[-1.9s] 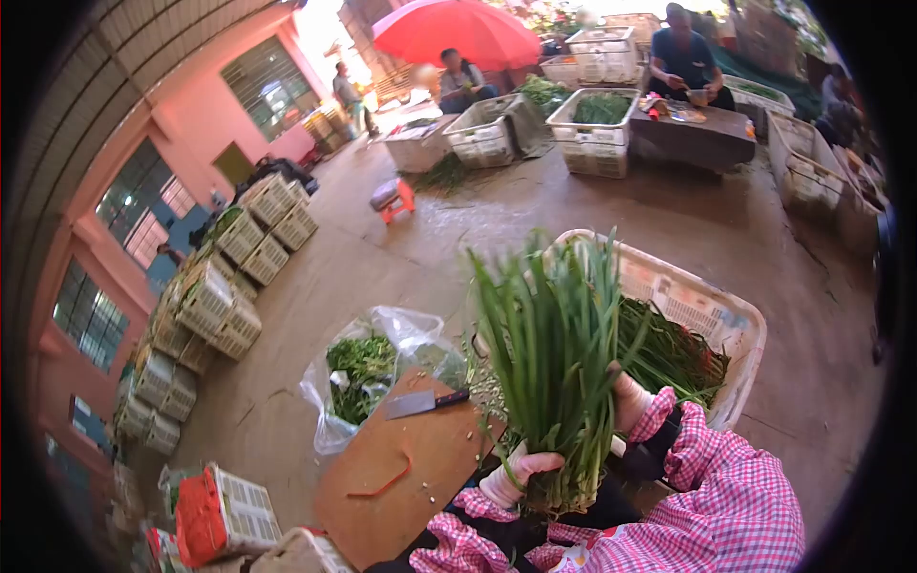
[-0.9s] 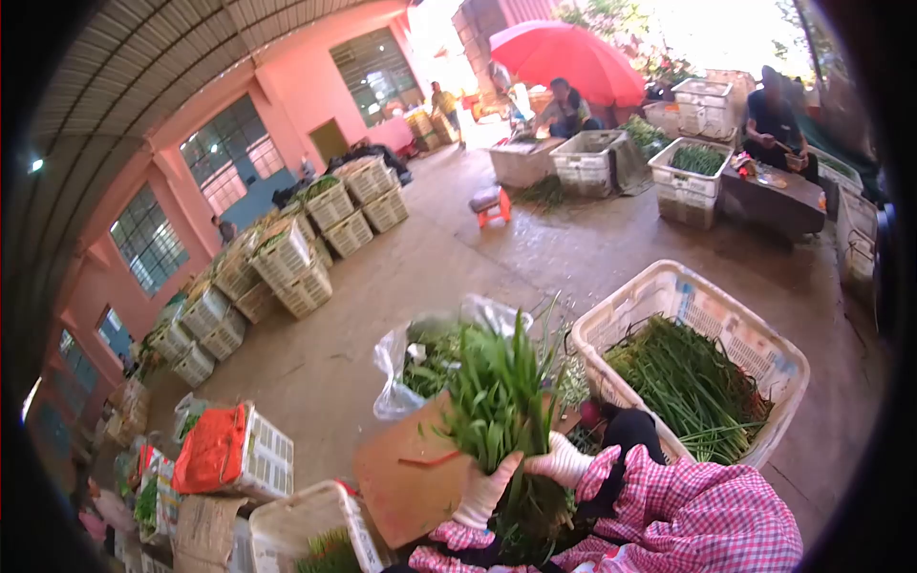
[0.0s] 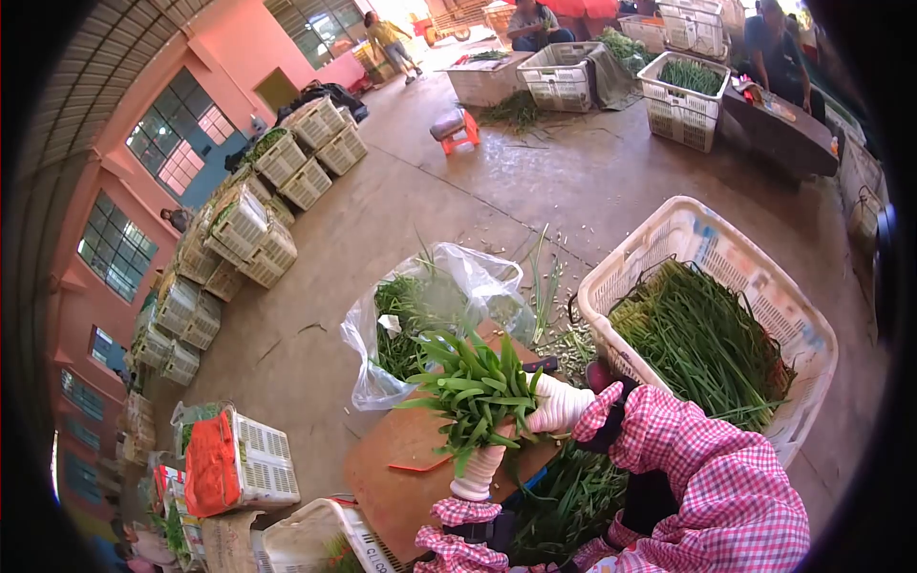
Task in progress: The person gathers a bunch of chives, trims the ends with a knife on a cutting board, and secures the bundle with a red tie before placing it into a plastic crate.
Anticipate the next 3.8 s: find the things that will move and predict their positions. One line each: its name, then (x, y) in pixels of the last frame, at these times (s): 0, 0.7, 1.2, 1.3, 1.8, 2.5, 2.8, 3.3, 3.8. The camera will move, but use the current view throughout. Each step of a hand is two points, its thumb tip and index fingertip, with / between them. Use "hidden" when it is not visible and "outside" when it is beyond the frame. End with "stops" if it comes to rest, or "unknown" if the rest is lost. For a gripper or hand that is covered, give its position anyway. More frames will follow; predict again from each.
bunch of green chives: (484, 398) (433, 512) outside outside outside outside outside outside outside
left hand: (514, 424)/(492, 400) (513, 524)/(489, 490) (433, 572)/(433, 545) outside/(368, 570) outside outside outside outside outside
right hand: (503, 430)/(482, 391) outside/(455, 551) (497, 550)/(478, 532) (522, 529)/(512, 507) outside/(487, 554) (597, 561)/(586, 550) (526, 570)/(498, 529) (525, 567)/(531, 563) outside

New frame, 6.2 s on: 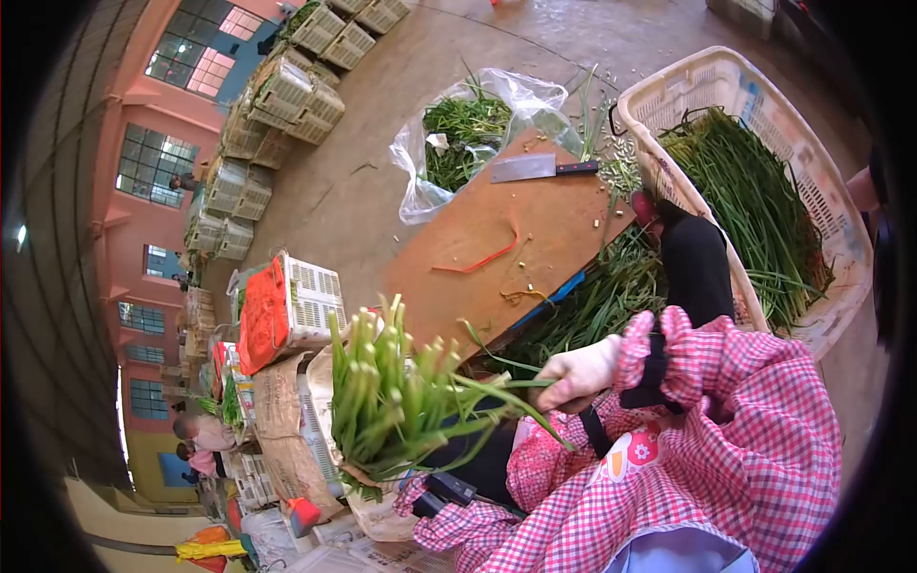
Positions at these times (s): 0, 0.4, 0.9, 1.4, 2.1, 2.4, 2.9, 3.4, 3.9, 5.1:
bunch of green chives: (390, 404) (388, 392) (395, 388) (386, 385) (378, 386) (376, 385) (380, 382) (386, 375) (380, 378) (395, 368)
left hand: (342, 456)/(338, 443) (339, 459)/(346, 436) (327, 452)/(338, 430) (317, 452)/(324, 431) (308, 457)/(320, 432) (306, 455)/(318, 432) (309, 451)/(321, 426) (320, 445)/(332, 420) (311, 449)/(318, 426) (320, 433)/(329, 408)
right hand: (540, 404)/(550, 415) (639, 378)/(620, 343) (505, 361)/(495, 356) (522, 389)/(491, 352) (491, 394)/(482, 393) (524, 414)/(520, 428) (511, 401)/(480, 363) (490, 396)/(474, 386) (594, 397)/(589, 373) (538, 362)/(523, 340)

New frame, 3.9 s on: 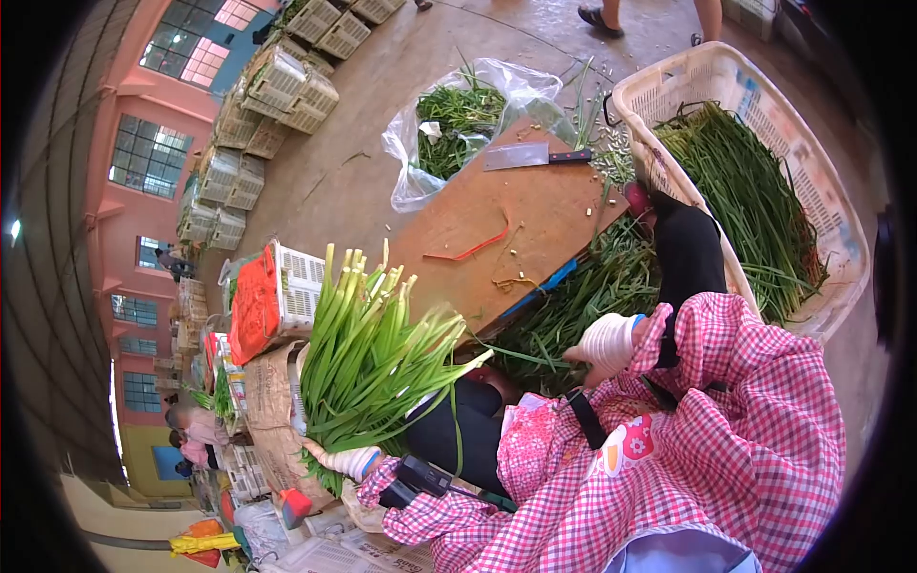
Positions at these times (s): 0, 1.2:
left hand: (299, 437)/(307, 414) (308, 421)/(317, 395)
right hand: (585, 386)/(580, 362) (528, 348)/(513, 325)

